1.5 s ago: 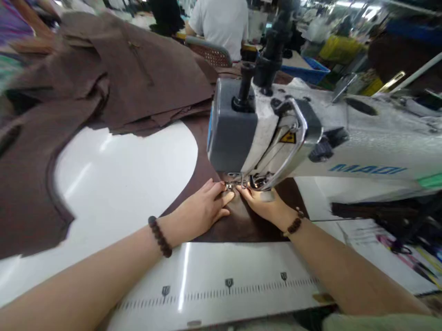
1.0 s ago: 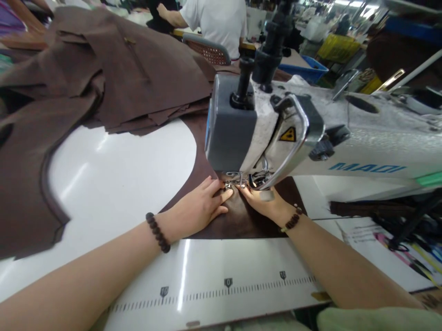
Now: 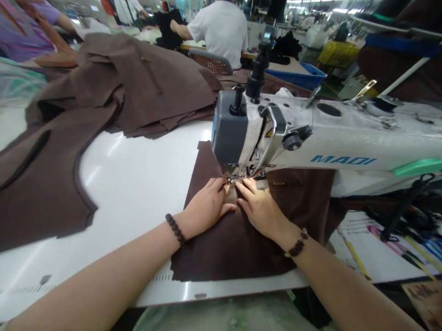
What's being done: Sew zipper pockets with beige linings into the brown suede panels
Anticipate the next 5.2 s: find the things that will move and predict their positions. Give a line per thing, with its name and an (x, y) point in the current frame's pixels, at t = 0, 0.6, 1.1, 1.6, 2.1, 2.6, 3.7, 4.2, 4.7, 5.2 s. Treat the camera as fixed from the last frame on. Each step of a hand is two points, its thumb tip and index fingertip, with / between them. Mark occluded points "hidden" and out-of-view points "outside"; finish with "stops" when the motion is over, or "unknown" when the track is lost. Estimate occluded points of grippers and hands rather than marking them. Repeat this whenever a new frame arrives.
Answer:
brown suede panel with zipper pocket: (256, 225) (254, 225) (253, 223) (253, 220) (252, 219) (229, 277) (193, 314) (189, 299) (189, 294) (188, 299)
left hand: (235, 207)/(228, 191) (235, 212)/(231, 190) (234, 208)/(230, 190) (235, 204)/(230, 187) (234, 205)/(228, 187) (177, 277)/(192, 231) (219, 275)/(218, 252) (227, 284)/(226, 264) (229, 282)/(225, 268) (227, 279)/(225, 260)
right hand: (240, 198)/(234, 183) (242, 198)/(233, 185) (242, 194)/(233, 182) (240, 193)/(233, 182) (239, 193)/(233, 181) (293, 213)/(294, 190) outside (270, 318)/(264, 325) (266, 315)/(266, 319) outside/(274, 328)

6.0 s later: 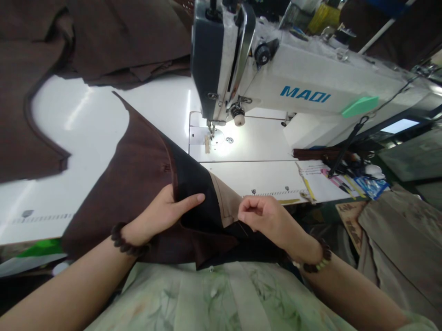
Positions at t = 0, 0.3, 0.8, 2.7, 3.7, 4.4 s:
brown suede panel with zipper pocket: (174, 207) (174, 208) (174, 207) (164, 207) (158, 229) (123, 221)
left hand: (207, 196)/(206, 192) (207, 197)/(205, 192) (206, 196)/(206, 191) (217, 190)/(236, 167) (141, 147)/(147, 142) (64, 136)/(77, 147)
right hand: (240, 217)/(241, 222) (233, 221)/(236, 228) (236, 215)/(241, 218) unknown

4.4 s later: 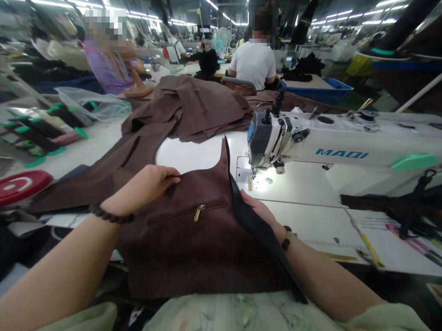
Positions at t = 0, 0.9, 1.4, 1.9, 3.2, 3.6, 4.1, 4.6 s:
brown suede panel with zipper pocket: (197, 234) (183, 221) (233, 214) (271, 239) (262, 221) stops
left hand: (182, 177)/(181, 182) (148, 182)/(148, 185) (185, 219)/(178, 225) (258, 242)/(255, 238) (253, 208)/(255, 193) stops
right hand: (237, 191)/(225, 196) (227, 199)/(225, 184) (269, 177)/(258, 169) (281, 194)/(280, 182) (274, 201)/(264, 195) stops

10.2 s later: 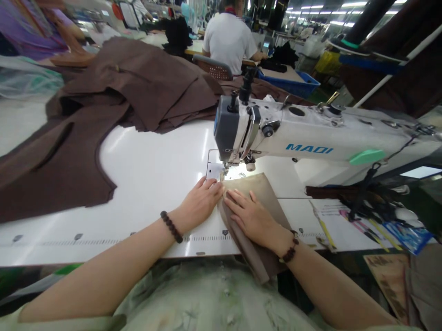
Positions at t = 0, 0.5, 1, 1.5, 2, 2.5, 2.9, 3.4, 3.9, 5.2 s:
beige pocket lining: (254, 221) (252, 211) (250, 211) (250, 208) (245, 207) (245, 209) (244, 208) (244, 209) (243, 208) (250, 212)
brown zipper with brass pull: hidden hidden hidden hidden hidden hidden hidden (339, 197) (331, 212) (229, 209)
bundle of brown zippers: (335, 192) (335, 192) (335, 192) (335, 192) (335, 192) (338, 193) (333, 194) (360, 197) (366, 204) (326, 210)
left hand: (218, 197)/(224, 190) (217, 182)/(224, 178) (227, 264)/(242, 261) (221, 242)/(230, 232) (219, 245)/(230, 229) (215, 240)/(229, 229) (211, 238)/(228, 230) (213, 239)/(228, 229) (214, 242)/(228, 229) (225, 241)/(223, 246)
right hand: (234, 214)/(224, 200) (231, 196)/(226, 182) (231, 196)/(224, 182) (236, 293)/(221, 271) (332, 196)/(322, 189) (339, 200)/(327, 193) (336, 199)/(324, 193) (350, 201)/(333, 194) (362, 227)/(345, 207) (230, 194)/(228, 189)

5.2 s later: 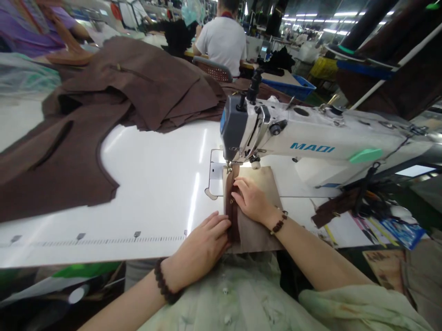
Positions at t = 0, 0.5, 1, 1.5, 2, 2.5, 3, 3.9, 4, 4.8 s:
brown suede panel with pocket slit: (62, 164) (62, 164) (62, 164) (62, 164) (62, 164) (62, 164) (62, 164) (62, 164) (62, 164) (3, 154)
beige pocket lining: (254, 210) (257, 223) (257, 224) (257, 223) (260, 213) (261, 211) (261, 209) (263, 215) (262, 211) (261, 202)
brown zipper with brass pull: (233, 207) (235, 223) (234, 223) (235, 225) (239, 215) (239, 213) (239, 211) (239, 216) (238, 217) (237, 211)
left hand: (231, 238)/(228, 243) (229, 264)/(231, 267) (230, 270)/(234, 272) (227, 198)/(229, 189) (232, 193)/(234, 184) (232, 194)/(233, 185) (242, 250)/(247, 245) (167, 193)/(170, 184) (105, 170)/(99, 162) outside
right hand: (234, 191)/(231, 187) (235, 207)/(229, 193) (235, 207)/(228, 193) (235, 208)/(227, 192) (240, 199)/(232, 184) (240, 197)/(232, 183) (239, 197)/(232, 185) stops

